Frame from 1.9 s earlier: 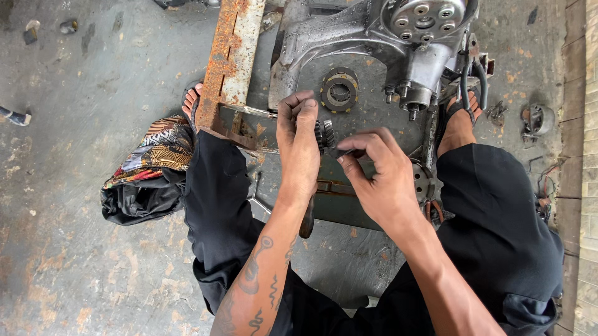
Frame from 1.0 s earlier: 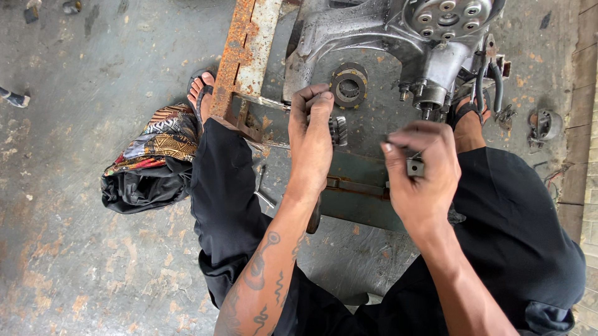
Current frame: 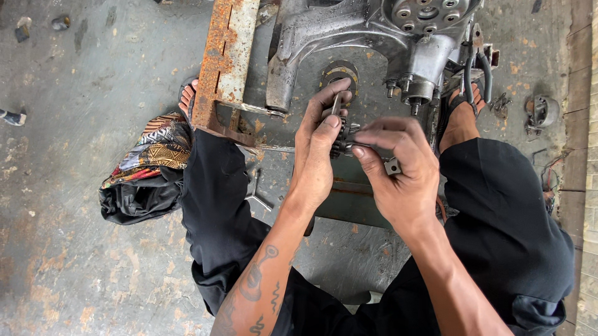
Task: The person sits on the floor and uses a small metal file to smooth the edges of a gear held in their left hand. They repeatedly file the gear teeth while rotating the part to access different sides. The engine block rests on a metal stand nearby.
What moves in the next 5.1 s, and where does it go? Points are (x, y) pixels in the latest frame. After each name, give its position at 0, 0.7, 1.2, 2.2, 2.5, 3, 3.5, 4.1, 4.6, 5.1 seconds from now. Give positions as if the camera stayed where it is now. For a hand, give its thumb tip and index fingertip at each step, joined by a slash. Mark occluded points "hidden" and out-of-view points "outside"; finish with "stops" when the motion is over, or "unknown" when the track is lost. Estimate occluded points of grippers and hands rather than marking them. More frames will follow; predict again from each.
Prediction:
small flat gray filing piece: (355, 143) (351, 140) (366, 129) (347, 140) (353, 143) (349, 139) (351, 140) (351, 144) (359, 136) (349, 137)
left hand: (338, 116)/(346, 77) (315, 105)/(347, 91) (310, 105)/(345, 93) (314, 101)/(350, 98) (314, 103)/(352, 99) (317, 100)/(352, 98) (314, 103)/(350, 99) (299, 100)/(340, 101) (305, 101)/(343, 100) (315, 101)/(351, 98)
right hand: (357, 144)/(359, 131) (352, 141)/(355, 136) (371, 133)/(372, 126) (351, 142)/(346, 138) (358, 142)/(351, 139) (354, 139)/(348, 134) (354, 141)/(350, 136) (358, 145)/(351, 137) (364, 136)/(363, 128) (353, 136)/(349, 129)

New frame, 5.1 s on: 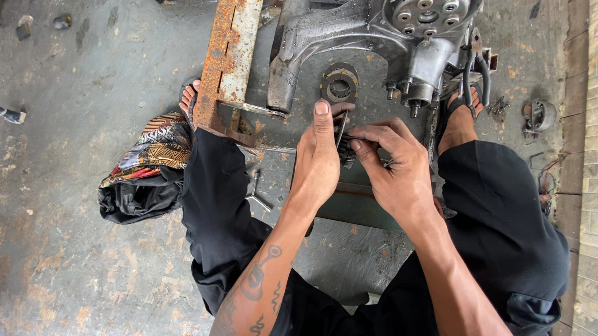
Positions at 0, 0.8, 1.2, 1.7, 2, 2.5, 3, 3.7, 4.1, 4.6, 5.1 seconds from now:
metal gear with round plate: (344, 147) (349, 147) (356, 146) (354, 149) (347, 144) (346, 141) (350, 144) (343, 137) (378, 145) (351, 147) (354, 144)
small flat gray filing piece: (350, 137) (360, 136) (373, 130) (364, 136) (365, 139) (359, 133) (364, 131) (398, 120) (416, 115) (388, 118) (370, 136)
left hand: (318, 101)/(353, 99) (328, 113)/(361, 98) (328, 114)/(364, 94) (328, 116)/(364, 96) (317, 115)/(357, 101) (316, 118)/(351, 90) (319, 114)/(358, 91) (313, 114)/(348, 86) (376, 158)/(378, 105) (339, 123)/(351, 94) (357, 129)/(364, 86)
right hand: (355, 137)/(351, 130) (363, 134)/(358, 129) (376, 134)/(375, 125) (368, 136)/(363, 130) (372, 139)/(367, 133) (360, 136)/(360, 128) (366, 132)/(363, 124) (404, 125)/(393, 124) (423, 122)/(407, 122) (395, 123)/(380, 119) (370, 141)/(376, 129)

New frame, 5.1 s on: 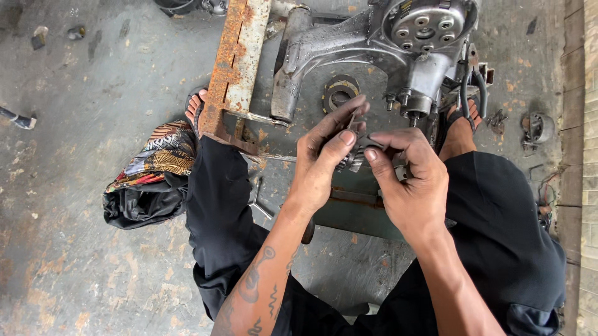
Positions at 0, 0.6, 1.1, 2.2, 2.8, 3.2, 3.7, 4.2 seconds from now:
small flat gray filing piece: (369, 144) (356, 152) (362, 149) (368, 143) (378, 140) (366, 143) (369, 138) (374, 143)
left hand: (356, 137)/(363, 97) (354, 133)/(358, 107) (359, 135)/(364, 106) (354, 132)/(359, 108) (347, 128)/(354, 104) (360, 138)/(366, 106) (359, 142)/(371, 103) (361, 146)/(369, 108)
right hand: (369, 149)/(375, 137) (361, 150)/(351, 144) (364, 147)/(360, 141) (372, 144)/(372, 136) (382, 143)/(378, 136) (367, 144)/(363, 136) (375, 141)/(374, 134) (378, 144)/(375, 139)

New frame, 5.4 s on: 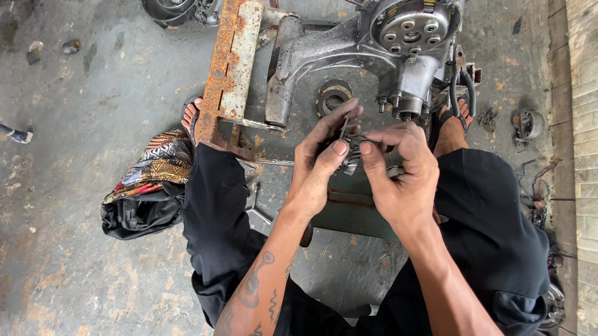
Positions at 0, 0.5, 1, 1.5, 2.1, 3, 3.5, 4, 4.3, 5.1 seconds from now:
metal gear with round plate: (349, 157) (350, 158) (350, 155) (340, 150) (338, 147) (354, 156) (336, 155) (328, 147) (342, 155) (346, 159)
small flat gray filing piece: (361, 139) (357, 148) (361, 143) (377, 139) (371, 142) (375, 132) (345, 150) (354, 150) (353, 147) (353, 144)
left hand: (345, 144)/(354, 99) (350, 145)/(359, 106) (344, 144)/(354, 101) (334, 142)/(350, 98) (330, 142)/(344, 98) (344, 140)/(360, 99) (334, 136)/(342, 101) (317, 127)/(329, 98) (337, 138)/(347, 105) (344, 144)/(354, 106)
right hand: (365, 141)/(369, 134) (358, 148)/(355, 142) (362, 143)/(363, 136) (380, 142)/(378, 135) (380, 144)/(376, 140) (381, 135)/(380, 132) (349, 148)/(348, 141) (359, 150)/(355, 145) (358, 148)/(355, 142) (357, 144)/(353, 138)

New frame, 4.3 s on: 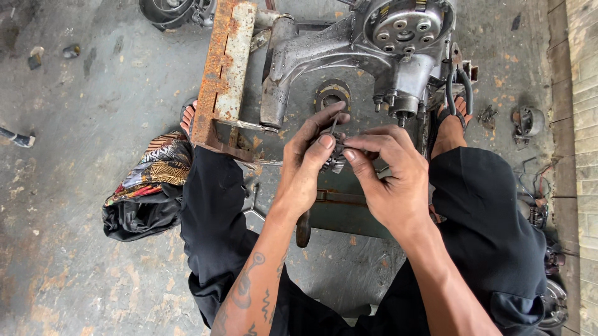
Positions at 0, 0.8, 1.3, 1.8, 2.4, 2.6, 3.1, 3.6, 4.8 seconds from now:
metal gear with round plate: (335, 155) (338, 158) (339, 156) (334, 154) (345, 159) (341, 156) (347, 159) (353, 151) (331, 161)
small flat gray filing piece: (345, 147) (345, 144) (353, 142) (357, 144) (355, 145) (368, 137) (356, 142) (376, 133) (344, 149)
left hand: (329, 138)/(339, 105) (335, 144)/(346, 106) (330, 142)/(345, 106) (325, 144)/(341, 105) (342, 161)/(352, 114) (331, 154)/(350, 106) (338, 169)/(355, 112) (344, 169)/(347, 108) (331, 147)/(346, 102)
right hand: (350, 147)/(347, 141) (349, 143)/(345, 138) (359, 142)/(358, 137) (363, 143)/(359, 140) (358, 146)/(354, 142) (376, 140)/(373, 134) (361, 145)/(359, 138) (385, 138)/(375, 135) (346, 149)/(347, 139)

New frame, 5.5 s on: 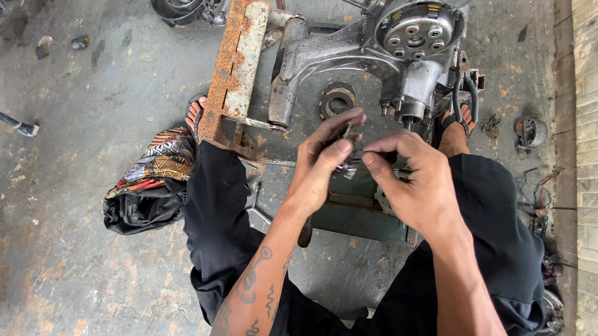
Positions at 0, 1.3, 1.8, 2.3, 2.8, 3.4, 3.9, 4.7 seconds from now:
metal gear with round plate: (347, 161) (353, 157) (353, 158) (355, 159) (350, 153) (361, 172) (333, 159) (335, 157)
small flat gray filing piece: (363, 152) (362, 143) (359, 148) (364, 145) (397, 133) (401, 148) (360, 142) (363, 151)
left hand: (352, 144)/(363, 109) (347, 154)/(365, 105) (354, 159)/(367, 110) (349, 164)/(370, 111) (344, 160)/(356, 102) (341, 154)/(368, 110) (330, 144)/(341, 93) (337, 139)/(347, 92)
right hand: (370, 154)/(365, 150) (367, 145)/(366, 137) (363, 150)/(361, 147) (367, 147)/(366, 139) (406, 139)/(400, 133) (407, 147)/(400, 141) (362, 143)/(364, 136) (365, 155)/(362, 146)

